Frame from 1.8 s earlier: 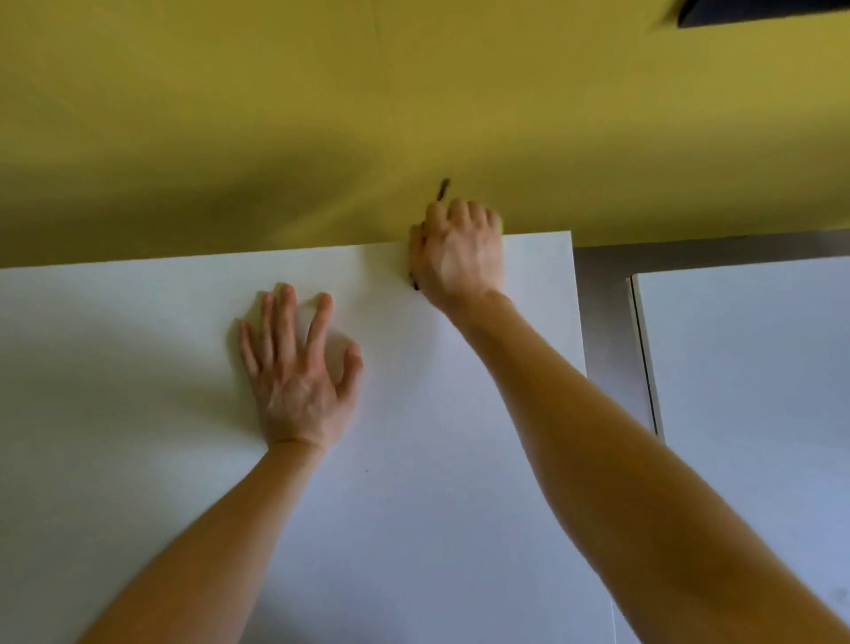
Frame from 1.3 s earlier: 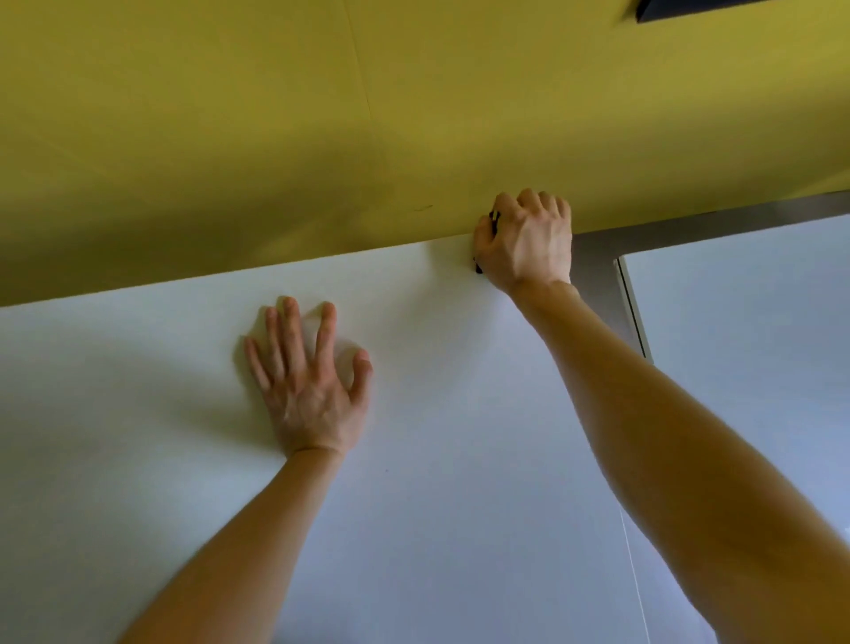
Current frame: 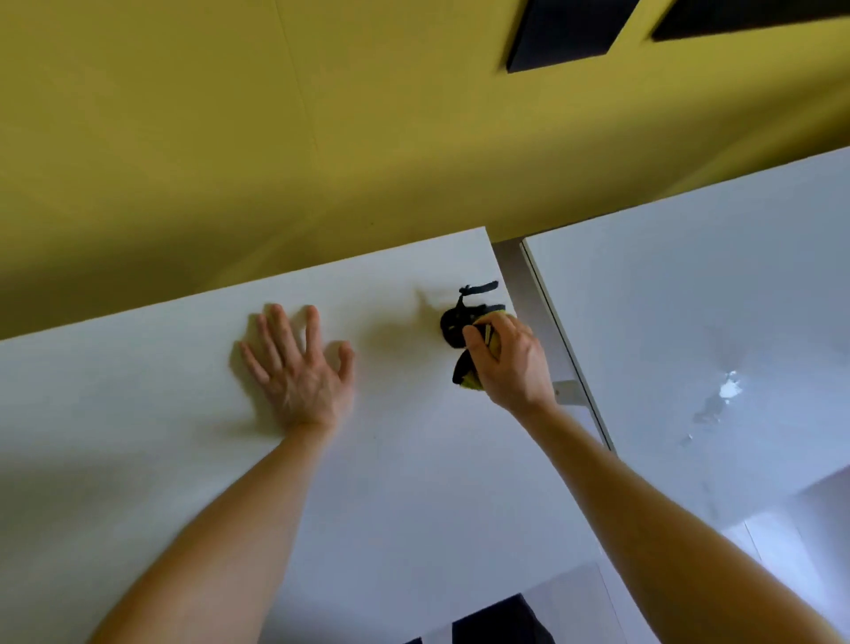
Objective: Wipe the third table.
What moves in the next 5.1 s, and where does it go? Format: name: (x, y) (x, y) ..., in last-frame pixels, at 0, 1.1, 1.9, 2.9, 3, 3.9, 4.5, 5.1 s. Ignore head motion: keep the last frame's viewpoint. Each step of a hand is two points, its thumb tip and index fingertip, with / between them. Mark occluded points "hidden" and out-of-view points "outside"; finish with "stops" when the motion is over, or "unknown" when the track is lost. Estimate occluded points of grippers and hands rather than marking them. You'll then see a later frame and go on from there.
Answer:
yellow-green cloth with black trim: (478, 343) (745, 566) (752, 550) (680, 426) (678, 425) (670, 413) (677, 452) (686, 461)
long white table: (724, 339) (724, 339) (724, 339) (724, 339) (724, 339) (724, 339) (773, 296) (755, 314)
left hand: (339, 345)/(306, 311) (748, 570)/(757, 508) (714, 524)/(737, 518) (534, 472)/(503, 349) (535, 472)/(496, 345) (541, 479)/(505, 348) (554, 489)/(522, 358) (582, 486)/(545, 358)
right hand: (472, 328)/(477, 336) outside/(818, 535) (785, 569)/(789, 523) (629, 425)/(665, 399) (629, 406)/(664, 378) (621, 400)/(650, 367) (622, 446)/(666, 407) (627, 454)/(662, 411)

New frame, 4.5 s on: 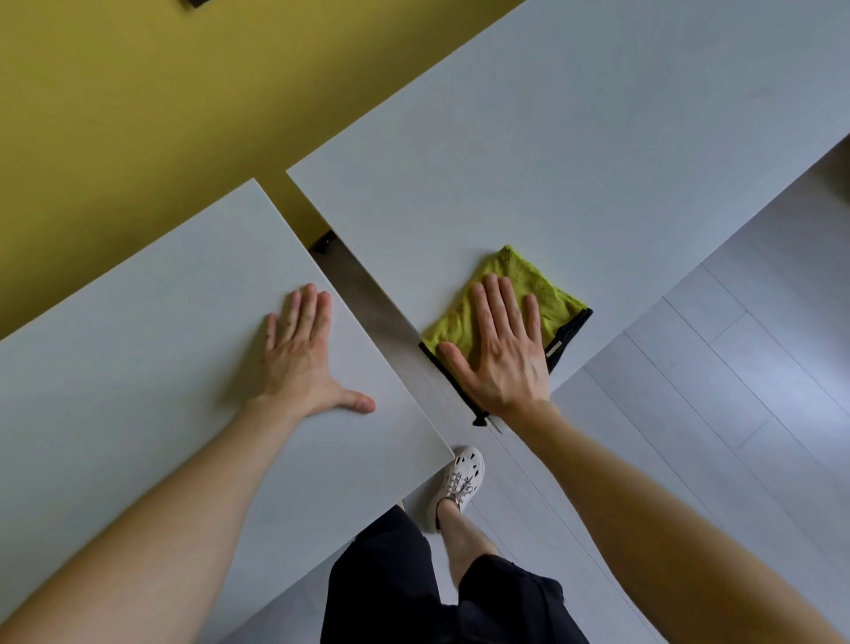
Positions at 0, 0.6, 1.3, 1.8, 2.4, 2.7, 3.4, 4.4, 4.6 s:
yellow-green cloth with black trim: (506, 323) (519, 329) (490, 294) (402, 217) (413, 227) (362, 174) (438, 219) (394, 187) (356, 147)
long white table: (624, 120) (617, 147) (616, 143) (635, 148) (620, 119) (601, 131) (624, 115) (588, 111) (587, 101)
left hand: (384, 404)/(318, 286) (409, 392)/(344, 278) (409, 386)/(343, 279) (343, 341)/(284, 232) (346, 337)/(285, 234) (345, 336)/(283, 233) (344, 338)/(283, 232) (341, 307)/(277, 207) (341, 308)/(276, 208)
right hand: (446, 337)/(485, 281) (455, 343)/(488, 287) (434, 303)/(449, 259) (347, 234)/(362, 197) (371, 262)/(373, 215) (324, 203)/(321, 165) (407, 259)/(393, 211) (357, 226)/(345, 181) (310, 171)/(325, 117)

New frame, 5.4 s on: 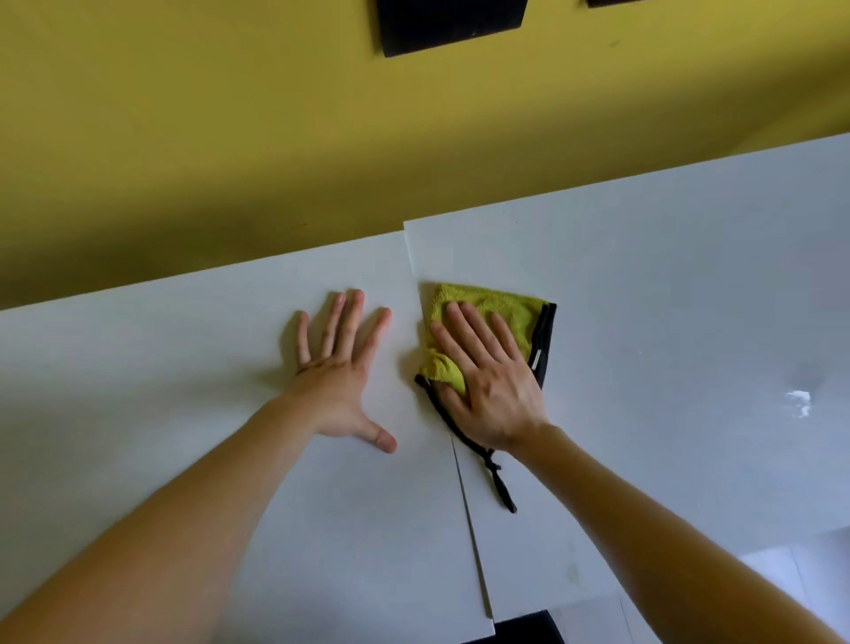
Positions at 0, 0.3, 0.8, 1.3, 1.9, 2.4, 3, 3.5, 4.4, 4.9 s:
yellow-green cloth with black trim: (487, 352) (451, 279) (462, 254) (526, 269) (618, 248) (631, 312) (681, 374) (698, 444) (517, 505) (621, 489)
left hand: (401, 449)/(378, 306) (404, 450)/(364, 303) (403, 450)/(365, 304) (403, 450)/(358, 303) (399, 454)/(362, 307) (402, 457)/(367, 306) (398, 457)/(368, 304) (429, 539)/(404, 395) (422, 528)/(394, 386) (554, 453)/(554, 312)
right hand: (437, 377)/(441, 316) (403, 296)/(415, 238) (404, 279)/(412, 229) (473, 289)/(487, 236) (566, 255)/(578, 202) (579, 322)/(591, 272) (619, 363)/(650, 326) (638, 436)/(667, 392) (478, 551)/(480, 491) (581, 525)/(584, 466)

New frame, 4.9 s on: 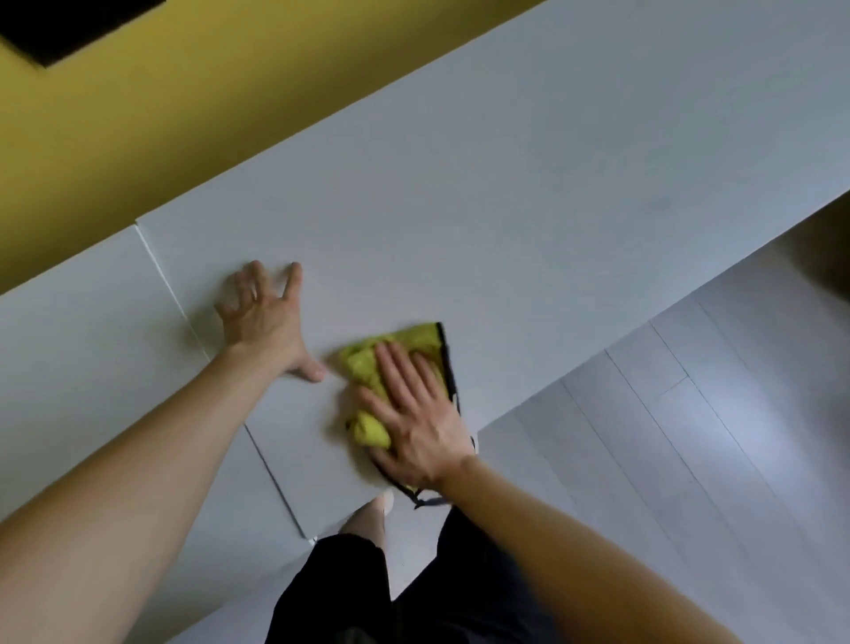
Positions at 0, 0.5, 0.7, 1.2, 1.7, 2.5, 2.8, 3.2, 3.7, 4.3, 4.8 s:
yellow-green cloth with black trim: (401, 392) (508, 174) (353, 289) (327, 227) (362, 149) (222, 201) (447, 70) (357, 154) (473, 84) (481, 97) (528, 58)
left hand: (331, 381)/(293, 256) (333, 379)/(283, 247) (333, 373)/(267, 250) (290, 324)/(208, 229) (292, 320)/(208, 224) (296, 317)/(204, 229) (293, 326)/(206, 235) (341, 235)/(332, 211) (404, 208)/(387, 183) stops
right hand: (367, 434)/(363, 383) (452, 191)/(473, 156) (340, 342)/(302, 284) (294, 261)/(283, 198) (316, 174)/(322, 116) (173, 234)/(150, 193) (407, 90)/(409, 59) (334, 187)/(313, 160) (447, 110)/(445, 93) (453, 125)/(443, 89) (488, 83)/(497, 34)

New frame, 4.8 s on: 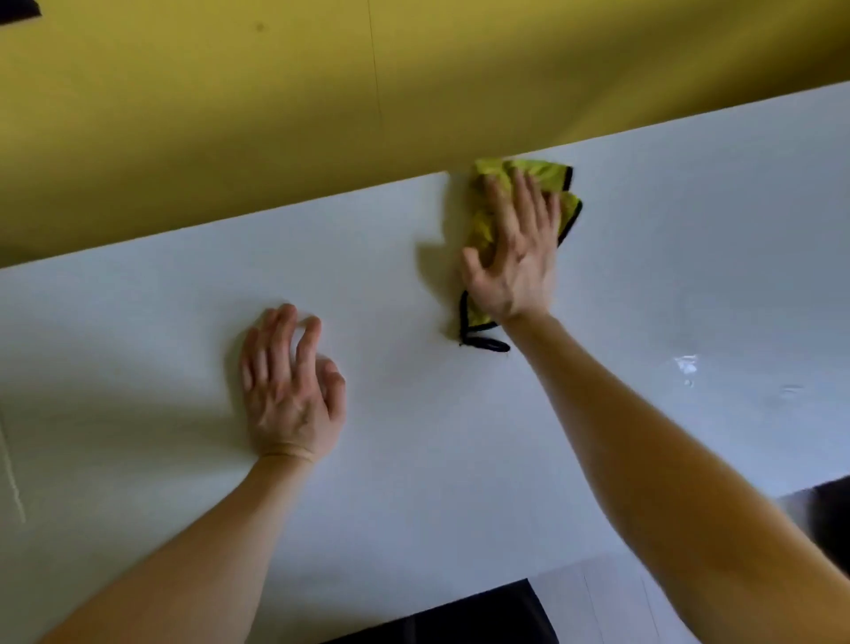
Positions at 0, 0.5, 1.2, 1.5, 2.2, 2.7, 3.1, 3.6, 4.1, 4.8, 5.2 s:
yellow-green cloth with black trim: (521, 226) (558, 262) (423, 369) (639, 322) (541, 427) (599, 456) (682, 451) (648, 393) (600, 376) (673, 194) (566, 245)
left hand: (319, 358)/(305, 318) (319, 353)/(308, 317) (315, 352)/(308, 317) (311, 350)/(306, 316) (319, 359)/(309, 319) (400, 528)/(365, 408) (396, 520)/(357, 401) (491, 458)/(465, 324) (521, 439)/(493, 307) (499, 376)/(443, 245) (504, 373)/(444, 241)
right hand: (463, 241)/(496, 178) (494, 266)/(530, 216) (376, 400)/(376, 332) (591, 325)/(610, 274) (488, 428)/(518, 378) (546, 448)/(589, 409) (635, 444)/(661, 404) (618, 412)/(620, 363) (589, 411)/(569, 367) (631, 201)/(650, 151) (545, 271)/(530, 229)

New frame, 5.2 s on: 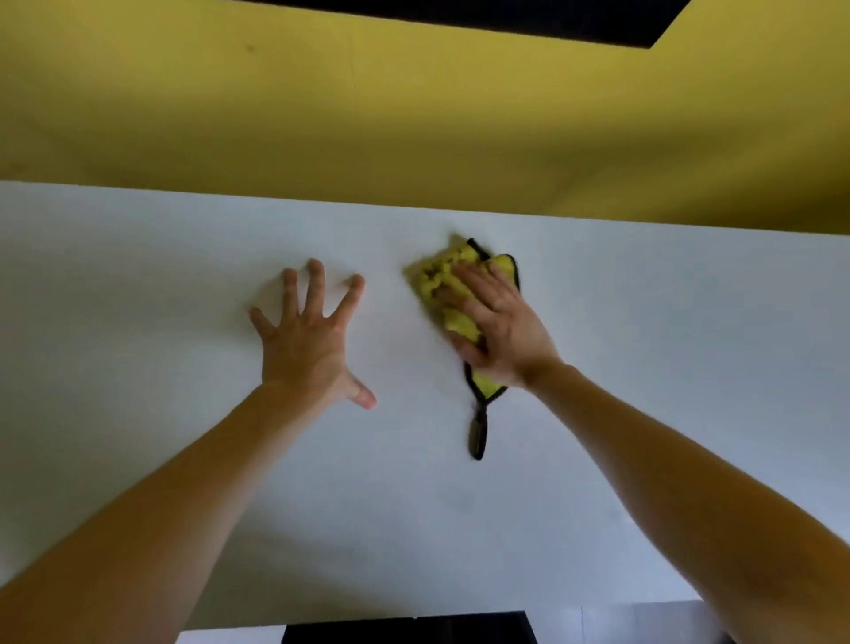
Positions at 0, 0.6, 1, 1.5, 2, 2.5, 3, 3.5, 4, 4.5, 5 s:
yellow-green cloth with black trim: (473, 303) (587, 260) (411, 254) (532, 274) (714, 283) (730, 354) (650, 431) (605, 485) (662, 519) (702, 499) (663, 435)
left hand: (381, 404)/(357, 266) (385, 406)/(360, 263) (387, 404)/(362, 270) (465, 425)/(450, 299) (515, 406)/(539, 280) (516, 414)/(544, 289) (516, 412)/(543, 291) (516, 406)/(546, 304) (614, 415)/(640, 387) (612, 398)/(640, 385) (608, 395)/(619, 382)
right hand: (448, 320)/(446, 280) (552, 258)/(574, 228) (368, 264)/(376, 223) (496, 291)/(512, 256) (675, 279)/(704, 265) (691, 338)/(723, 333) (622, 414)/(665, 404) (573, 465)/(614, 445) (637, 483)/(685, 489) (672, 465)/(718, 464) (629, 417)/(666, 391)

